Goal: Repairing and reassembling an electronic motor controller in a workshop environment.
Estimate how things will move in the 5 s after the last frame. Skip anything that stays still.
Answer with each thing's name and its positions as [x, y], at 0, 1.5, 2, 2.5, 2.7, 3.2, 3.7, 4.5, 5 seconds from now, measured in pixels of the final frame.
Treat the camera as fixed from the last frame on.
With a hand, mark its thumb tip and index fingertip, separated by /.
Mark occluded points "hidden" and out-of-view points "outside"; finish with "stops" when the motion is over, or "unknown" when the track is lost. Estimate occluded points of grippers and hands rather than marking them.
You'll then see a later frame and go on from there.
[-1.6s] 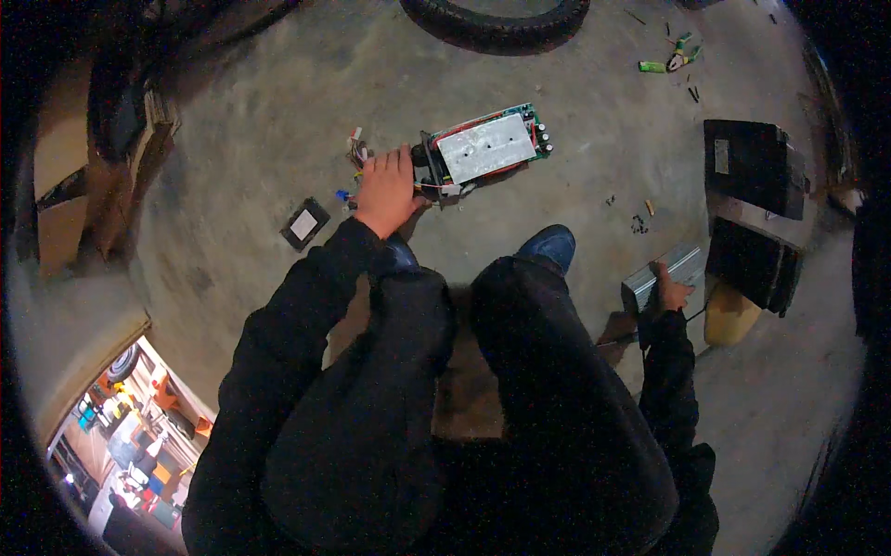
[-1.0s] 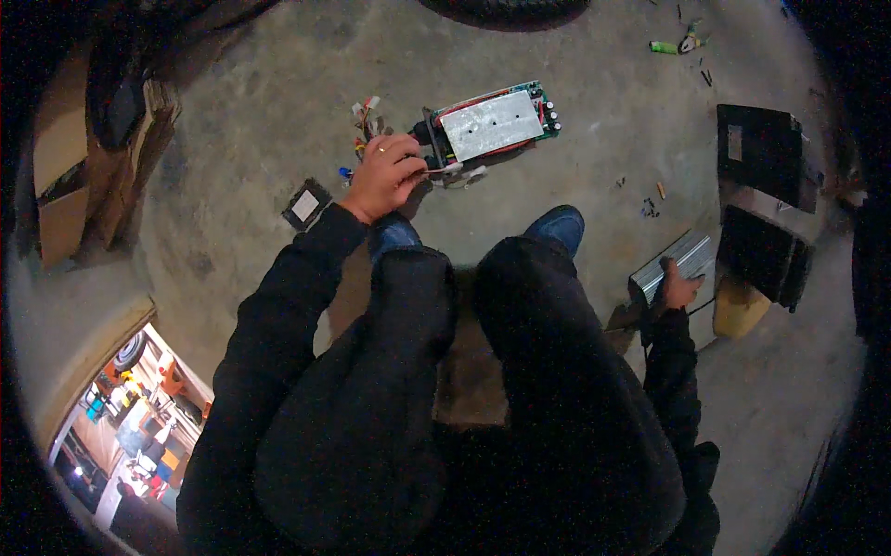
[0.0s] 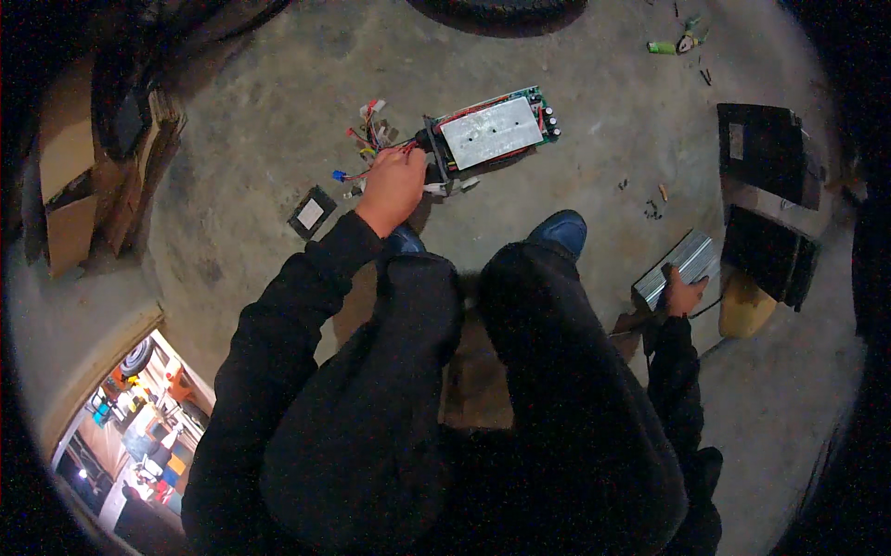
circuit board with metal plate and wire harness: [484, 133] [471, 149] [496, 212] [489, 209] [477, 220] [474, 223] [488, 197] [509, 187] [492, 190]
ribbed aluminium controller housing: [675, 270] [619, 209] [633, 219] [651, 233] [643, 231] [621, 224] [604, 201] stops
left hand: [420, 168]/[415, 162] [394, 188]/[379, 147] [356, 266]/[321, 145] [344, 248]/[322, 157] [333, 243]/[313, 167] [340, 232]/[335, 171] [378, 190]/[395, 158] [427, 185]/[444, 160] [403, 197]/[419, 167]
right hand: [670, 266]/[708, 278] [630, 271]/[652, 187] [689, 256]/[699, 176] [651, 300]/[680, 211] [646, 295]/[671, 211] [642, 284]/[651, 204] [624, 255]/[604, 181] [620, 240]/[594, 180] [615, 242]/[581, 171]

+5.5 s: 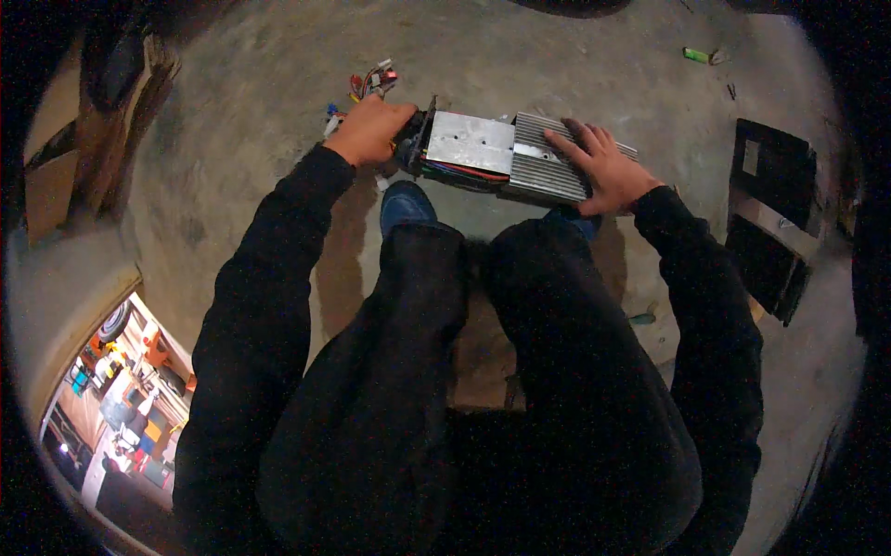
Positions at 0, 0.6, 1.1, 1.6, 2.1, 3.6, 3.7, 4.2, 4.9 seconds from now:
circuit board with metal plate and wire harness: [468, 145] [472, 140] [491, 140] [496, 141] [505, 153] [498, 140] [500, 139] [507, 143] [495, 142]
left hand: [387, 135]/[407, 115] [396, 141]/[415, 104] [459, 145]/[480, 100] [471, 164]/[488, 113] [495, 167]/[513, 110] [486, 162]/[491, 105] [487, 160]/[492, 106] [501, 164]/[514, 109] [493, 163]/[504, 106]
right hand: [583, 206]/[549, 130] [588, 189]/[552, 126] [581, 186]/[557, 119] [577, 188]/[552, 118] [573, 188]/[552, 120] [577, 189]/[557, 117] [578, 188]/[555, 117] [579, 183]/[555, 118] [567, 178]/[548, 117]

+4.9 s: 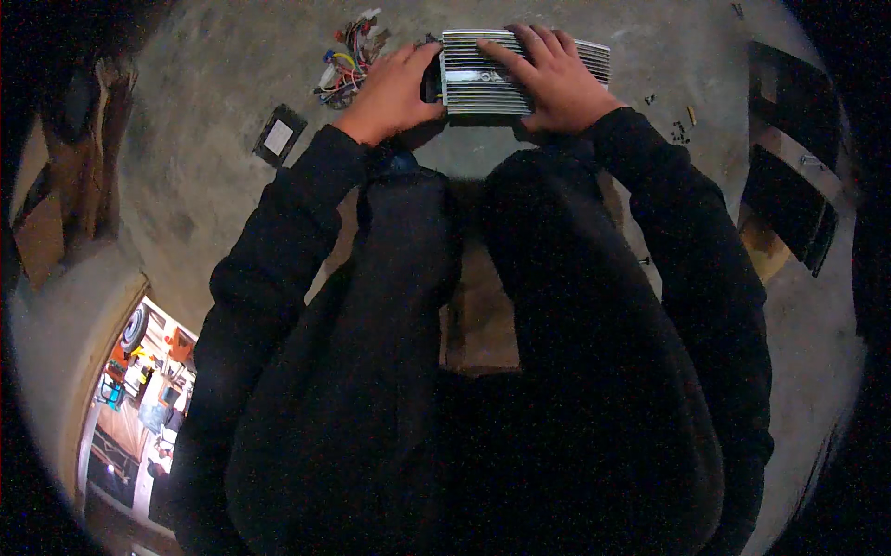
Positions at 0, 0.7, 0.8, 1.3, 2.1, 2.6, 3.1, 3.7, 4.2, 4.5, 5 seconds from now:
circuit board with metal plate and wire harness: [434, 81] [437, 86] [438, 86] [439, 90] [437, 97] [434, 93] [437, 97] [362, 78] stops
left hand: [438, 104]/[436, 40] [430, 113]/[436, 34] [432, 114]/[438, 35] [443, 119]/[438, 37] [437, 121]/[434, 41] [438, 118]/[428, 45] [435, 118]/[430, 47] [447, 120]/[441, 39] stops
right hand: [530, 108]/[484, 40] [530, 109]/[484, 41] [531, 110]/[483, 43] [530, 109]/[481, 45] [527, 113]/[480, 43] [526, 118]/[476, 52] [520, 118]/[471, 53] [637, 52]/[631, 47] [598, 70]/[576, 74] [589, 69]/[578, 72] [593, 64]/[576, 69]

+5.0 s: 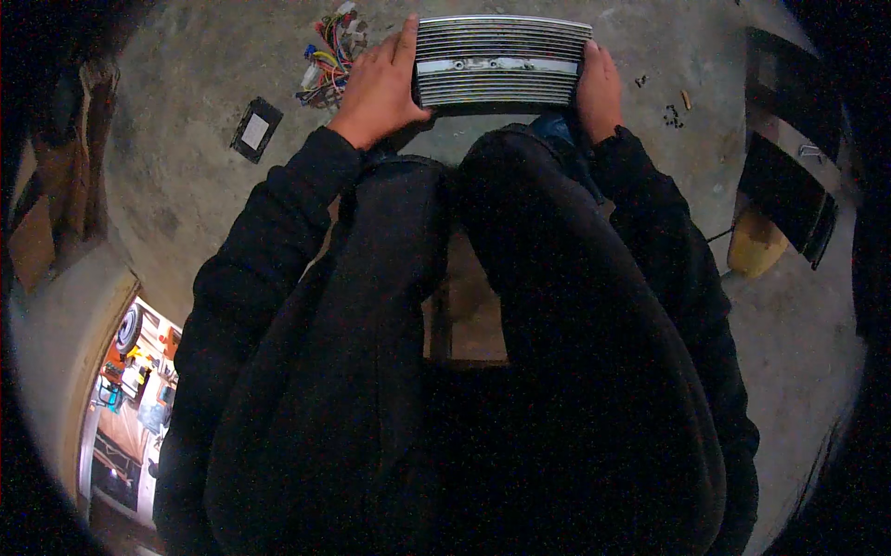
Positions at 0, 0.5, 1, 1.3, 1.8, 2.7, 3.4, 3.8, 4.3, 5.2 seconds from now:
circuit board with metal plate and wire harness: [333, 61] [334, 60] [336, 62] [337, 62] [337, 65] [405, 74] [409, 82] [334, 87] [409, 74] [404, 69]
left hand: [428, 99]/[412, 15] [430, 100]/[409, 15] [433, 103]/[411, 17] [434, 102]/[412, 16] [436, 102]/[426, 22] [408, 107]/[394, 35] [426, 116]/[409, 41] [466, 111]/[406, 40] [447, 96]/[414, 39] [436, 88]/[406, 42]
right hand: [589, 40]/[571, 47] [590, 39]/[570, 45] [589, 40]/[570, 43] [590, 42]/[571, 44] [587, 42]/[571, 48] [579, 44]/[558, 50] [581, 40]/[565, 57] [583, 41]/[562, 57] [579, 42]/[565, 57] [585, 41]/[553, 47]

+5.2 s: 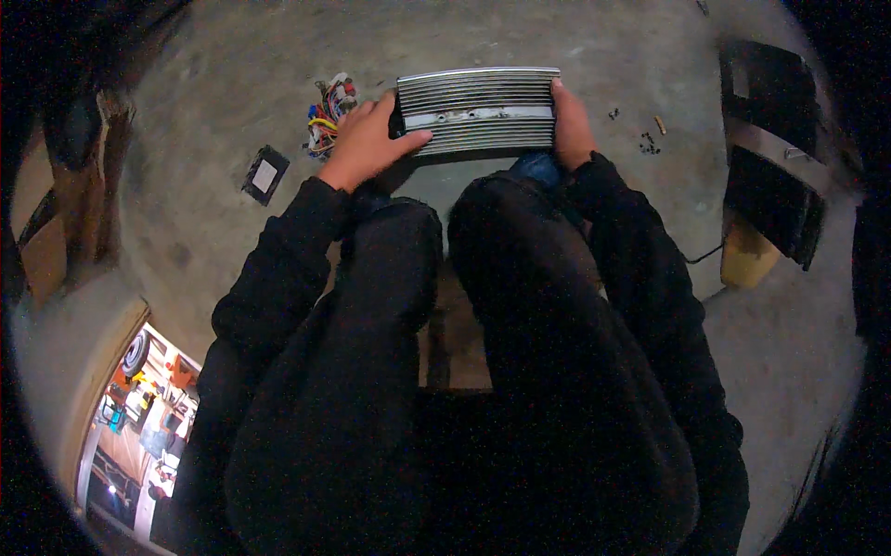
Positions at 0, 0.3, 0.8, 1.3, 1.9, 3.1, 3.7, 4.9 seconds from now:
circuit board with metal plate and wire harness: [395, 120] [396, 124] [396, 130] [399, 125] [402, 131] [332, 125] [330, 123] [395, 128]
left hand: [424, 136]/[396, 94] [424, 142]/[395, 94] [407, 160]/[393, 96] [404, 155]/[394, 97] [420, 164]/[396, 80] [440, 156]/[395, 84] [439, 156]/[396, 83] [570, 161]/[566, 154]
right hand: [557, 80]/[530, 88] [553, 82]/[535, 90] [554, 79]/[532, 88] [559, 81]/[533, 86] [556, 82]/[544, 93] [557, 81]/[539, 92] [556, 80]/[556, 92] [551, 84]/[562, 93]

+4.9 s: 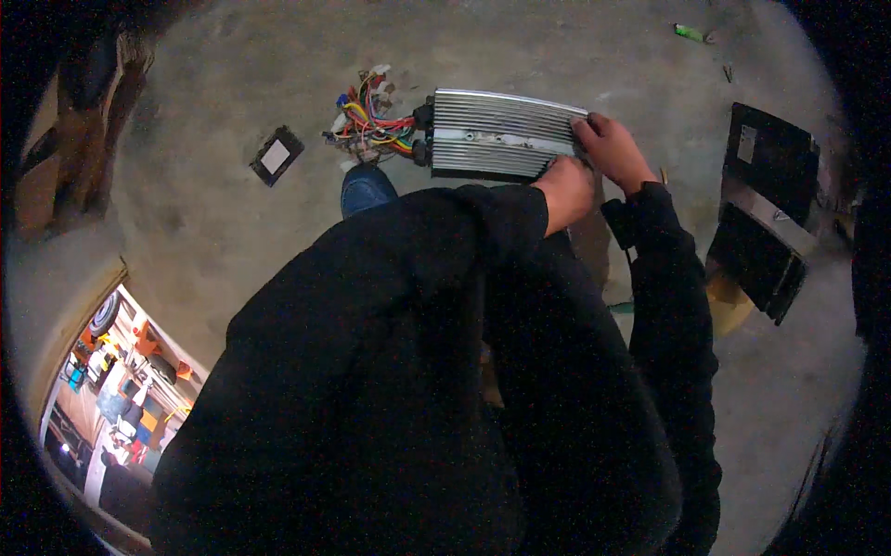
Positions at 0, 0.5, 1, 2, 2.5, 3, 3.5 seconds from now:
left hand: [578, 195]/[575, 188] [559, 176]/[556, 165] [575, 178]/[577, 170] [558, 179]/[552, 179] [567, 190]/[564, 186] [576, 192]/[577, 180] [566, 194]/[568, 182]
right hand: [576, 120]/[583, 129] [570, 118]/[577, 124] [566, 118]/[576, 114] [566, 114]/[571, 106] stops

